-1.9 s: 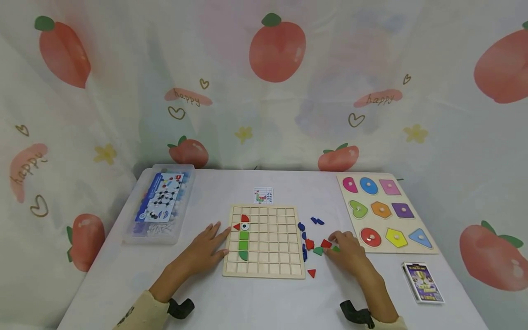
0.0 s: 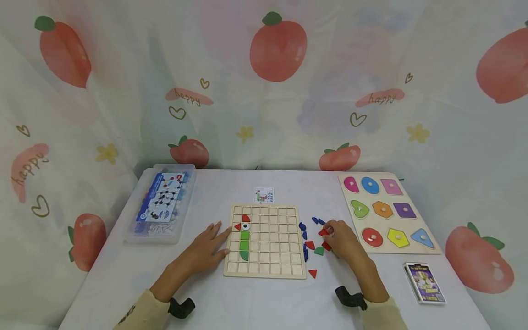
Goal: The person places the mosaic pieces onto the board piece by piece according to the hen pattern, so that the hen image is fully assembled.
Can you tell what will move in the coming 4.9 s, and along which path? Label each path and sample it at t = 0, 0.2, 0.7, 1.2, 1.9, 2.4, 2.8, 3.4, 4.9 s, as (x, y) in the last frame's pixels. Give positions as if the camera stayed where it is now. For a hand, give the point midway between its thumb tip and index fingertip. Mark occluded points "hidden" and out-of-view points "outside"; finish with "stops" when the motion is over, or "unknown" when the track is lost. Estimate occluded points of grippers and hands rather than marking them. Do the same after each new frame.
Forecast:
red quarter-circle tile: (323, 233) (321, 233) (318, 230) (303, 228) (254, 247) stops
red square tile: (327, 246) (327, 246) (327, 246) (327, 246) (327, 246) (327, 246) (327, 246) (327, 246) (312, 234)
right hand: (332, 233) (331, 234) (325, 234) (310, 229) (261, 249) (262, 247) (264, 247) (325, 238) (320, 234)

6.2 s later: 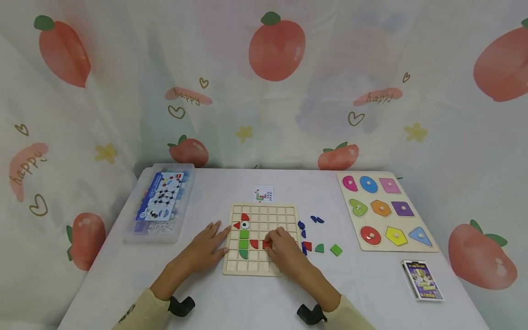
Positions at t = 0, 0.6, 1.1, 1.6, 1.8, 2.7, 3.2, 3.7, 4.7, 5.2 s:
red quarter-circle tile: (308, 246) (308, 246) (308, 246) (308, 244) (312, 240) (311, 239) (303, 235) (276, 244) stops
right hand: (274, 245) (272, 246) (304, 238) (316, 246) (320, 241) (316, 241) (308, 237) (282, 247) (285, 245) (333, 242)

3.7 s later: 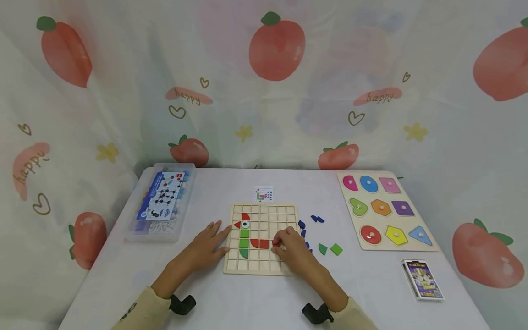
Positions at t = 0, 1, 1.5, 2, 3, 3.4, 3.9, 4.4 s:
light green square tile: (337, 249) (337, 249) (337, 249) (335, 245) (310, 231) (277, 239) (255, 253) (254, 253)
right hand: (282, 246) (285, 244) (333, 242) (343, 247) (318, 231) (285, 240) (264, 254) (261, 256)

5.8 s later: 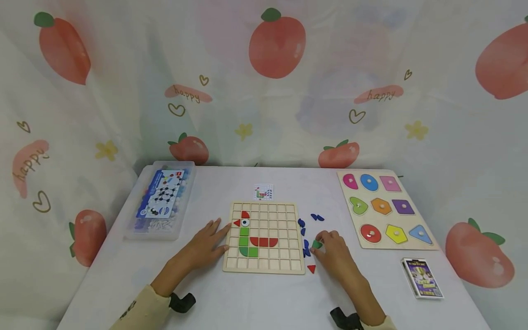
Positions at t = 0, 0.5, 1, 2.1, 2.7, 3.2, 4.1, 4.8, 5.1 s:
dark green quarter-circle tile: (317, 245) (319, 243) (277, 251) (264, 252) stops
right hand: (323, 245) (322, 244) (282, 252) (268, 256) (268, 255) (269, 255) (278, 251) (320, 267) (321, 267)

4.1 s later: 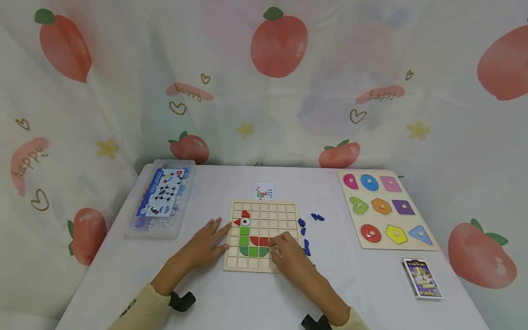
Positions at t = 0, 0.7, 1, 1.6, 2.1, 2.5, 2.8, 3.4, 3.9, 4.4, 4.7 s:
red triangle tile: (314, 266) (312, 267) (312, 267) (308, 259) (258, 261) (253, 264) stops
dark blue half-round tile: hidden hidden hidden hidden hidden hidden (301, 223) (301, 223) (303, 221) (313, 221) (315, 221)
right hand: (279, 250) (321, 267) (321, 266) (316, 259) (268, 261) (263, 262) (261, 261) (283, 236) (311, 222) (317, 222) (321, 224)

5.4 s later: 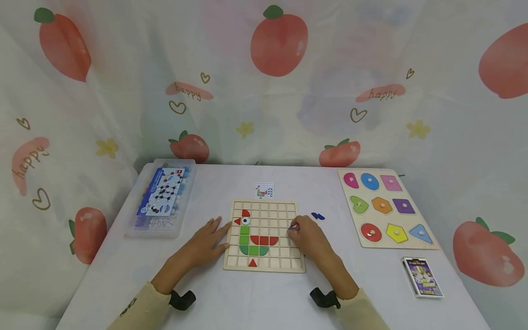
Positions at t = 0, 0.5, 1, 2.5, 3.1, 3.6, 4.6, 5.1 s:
dark blue half-round tile: (293, 227) (277, 230) (276, 230) stops
dark blue half-round tile: (304, 219) (304, 219) (304, 219) (305, 217) (309, 217) (308, 216) (283, 223) (282, 224)
right hand: (299, 229) (283, 232) (282, 231) (313, 218) (317, 217) (314, 216) (292, 223) (315, 214)

